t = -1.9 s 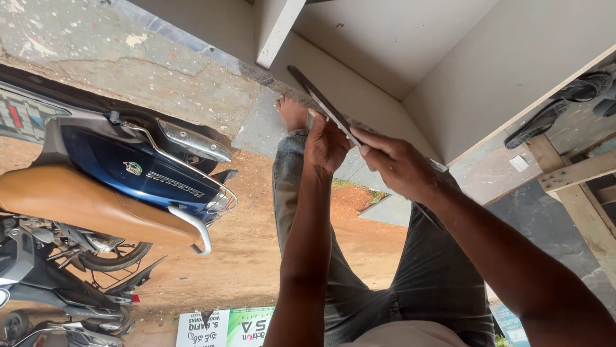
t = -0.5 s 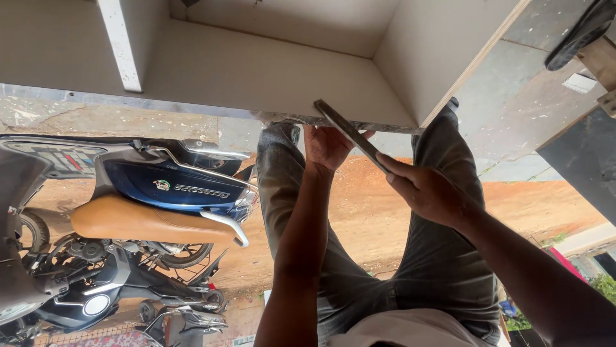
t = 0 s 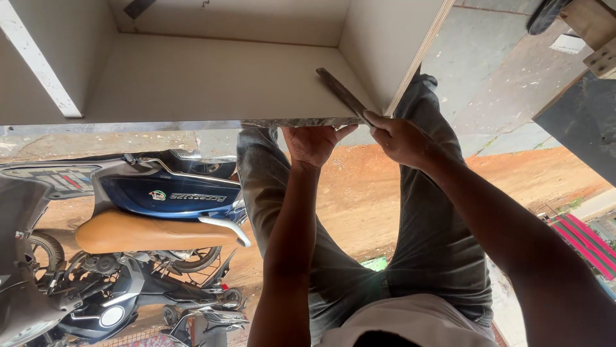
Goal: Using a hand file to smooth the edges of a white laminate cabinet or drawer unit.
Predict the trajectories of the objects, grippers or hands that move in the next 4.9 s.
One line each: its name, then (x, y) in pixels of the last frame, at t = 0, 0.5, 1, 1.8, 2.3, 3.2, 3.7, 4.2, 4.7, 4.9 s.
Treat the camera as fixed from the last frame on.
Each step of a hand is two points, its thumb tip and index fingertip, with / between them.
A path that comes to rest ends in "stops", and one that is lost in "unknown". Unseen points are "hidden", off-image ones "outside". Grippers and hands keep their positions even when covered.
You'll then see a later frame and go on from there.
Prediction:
flat metal hand file: (364, 114) (387, 127) (431, 153) (410, 194) (407, 233) (379, 150) (434, 161) (504, 174) (603, 155) (544, 171)
left hand: (288, 107)/(324, 91) (289, 106)/(326, 82) (303, 120)/(318, 108) (59, 123)/(61, 120) (166, 129)/(161, 127) (334, 115)/(330, 111) (150, 296)/(117, 288) (198, 320)/(162, 293) (268, 294)/(240, 281) (286, 301)/(261, 287)
right hand: (374, 137)/(369, 119) (398, 139)/(391, 120) (439, 169)/(431, 139) (401, 224)/(416, 181) (404, 260)/(402, 235) (381, 165)/(376, 146) (419, 217)/(417, 206) (498, 192)/(512, 172) (600, 185)/(615, 166) (555, 201)/(568, 180)

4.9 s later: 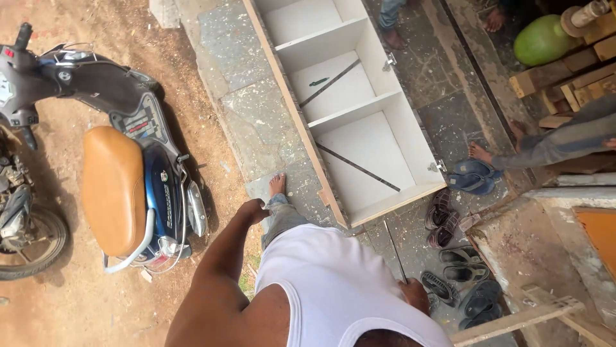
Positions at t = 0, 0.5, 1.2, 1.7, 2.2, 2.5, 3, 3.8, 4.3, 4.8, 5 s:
flat metal hand file: (398, 260) (349, 174) (256, 164) (259, 179) (280, 164) (270, 177) (276, 172) (285, 168) (275, 177) (282, 177) (282, 178)
left hand: (271, 213)/(262, 204) (337, 178)/(331, 167) (248, 174)/(247, 174) (254, 190)/(251, 189) (272, 176)/(269, 174) (259, 188)/(258, 188) (267, 181)/(266, 179) (274, 178)/(272, 175) (264, 186)/(263, 184) (273, 190)/(269, 186) (272, 192)/(267, 187)
right hand: (397, 280)/(403, 285) (359, 203)/(369, 199) (360, 161)/(399, 125) (374, 181)/(393, 159) (460, 204)/(499, 192) outside (521, 194)/outside (443, 213)/(454, 205) (437, 210)/(448, 201) (428, 203)/(438, 193) (428, 203)/(439, 193)

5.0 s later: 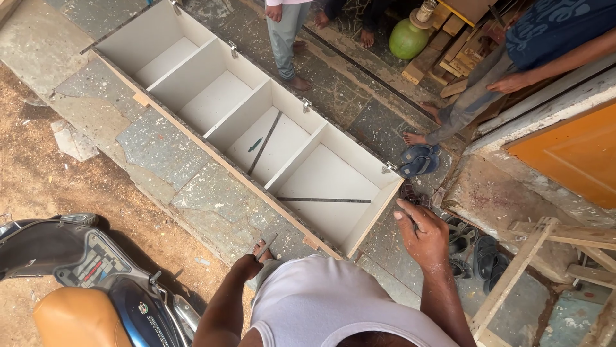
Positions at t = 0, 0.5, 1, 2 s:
flat metal hand file: (265, 248) (263, 251) (266, 250) (299, 206)
left hand: (262, 266)/(256, 263) (262, 269)/(254, 267) (264, 263)/(255, 261) (309, 202)/(325, 174)
right hand: (398, 212)/(401, 200) (394, 214)/(397, 202) (362, 233)/(378, 190) (354, 211)/(367, 162)

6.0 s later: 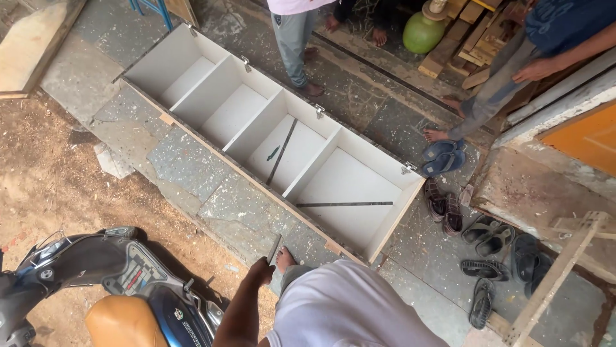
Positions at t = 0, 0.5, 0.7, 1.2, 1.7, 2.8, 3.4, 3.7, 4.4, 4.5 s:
flat metal hand file: (272, 253) (274, 253) (276, 256) (283, 265) (283, 285) (278, 279) (288, 276) stops
left hand: (277, 270)/(272, 267) (278, 268)/(271, 265) (277, 273)/(272, 271) (285, 281)/(280, 277) (288, 300)/(283, 300) (284, 297)/(277, 297) (295, 292)/(287, 291) stops

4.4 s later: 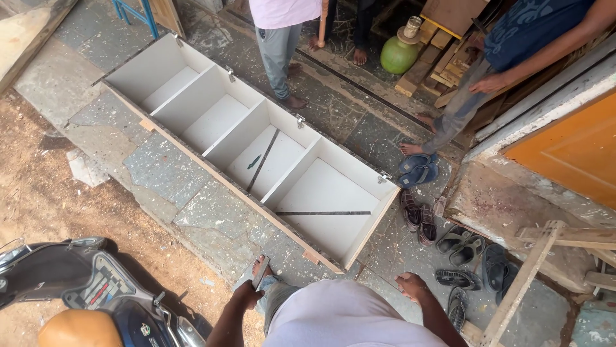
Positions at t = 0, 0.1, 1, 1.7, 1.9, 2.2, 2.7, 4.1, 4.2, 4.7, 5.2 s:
flat metal hand file: (259, 275) (258, 274) (250, 289) (255, 281) (249, 285) (250, 281) (251, 285) (257, 286) (255, 284) (265, 274) (265, 280)
left hand: (266, 291)/(256, 290) (265, 292)/(255, 290) (256, 308)/(250, 315) (262, 299)/(252, 297) (257, 302)/(247, 300) (258, 299)/(250, 298) (259, 302)/(250, 302) (264, 303)/(253, 300) (262, 302)/(251, 299) (271, 294)/(263, 291) (271, 298)/(261, 294)
right hand: (394, 276)/(397, 277) (385, 273)/(390, 271) (343, 204)/(355, 162) (373, 209)/(375, 204) (420, 276)/(423, 270) (374, 316)/(385, 293) (356, 212)/(347, 198) (377, 279)/(382, 278) (378, 279)/(383, 279) (374, 275)/(379, 274) (380, 280)/(385, 278)

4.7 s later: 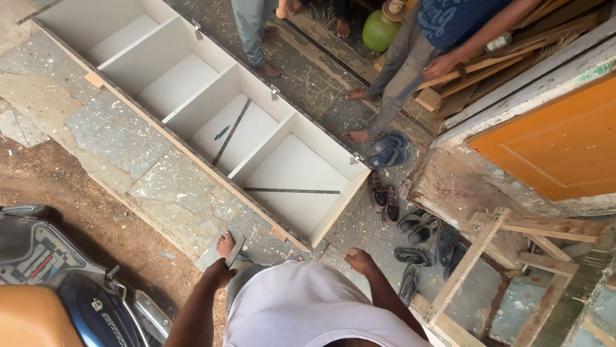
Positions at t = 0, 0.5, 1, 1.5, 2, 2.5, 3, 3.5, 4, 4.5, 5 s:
flat metal hand file: (234, 253) (234, 259) (235, 259) (234, 258) (232, 264) (232, 261) (230, 258) (231, 265) stops
left hand: (239, 272)/(231, 269) (239, 277)/(228, 272) (239, 277)/(228, 272) (240, 277)/(229, 272) (239, 283)/(227, 279) stops
right hand: (343, 256)/(347, 255) (348, 260)/(352, 259) (346, 260)/(351, 258) (346, 258)/(350, 256) (343, 257)/(347, 254) (353, 245)/(354, 243) (530, 178)/(533, 170) unknown

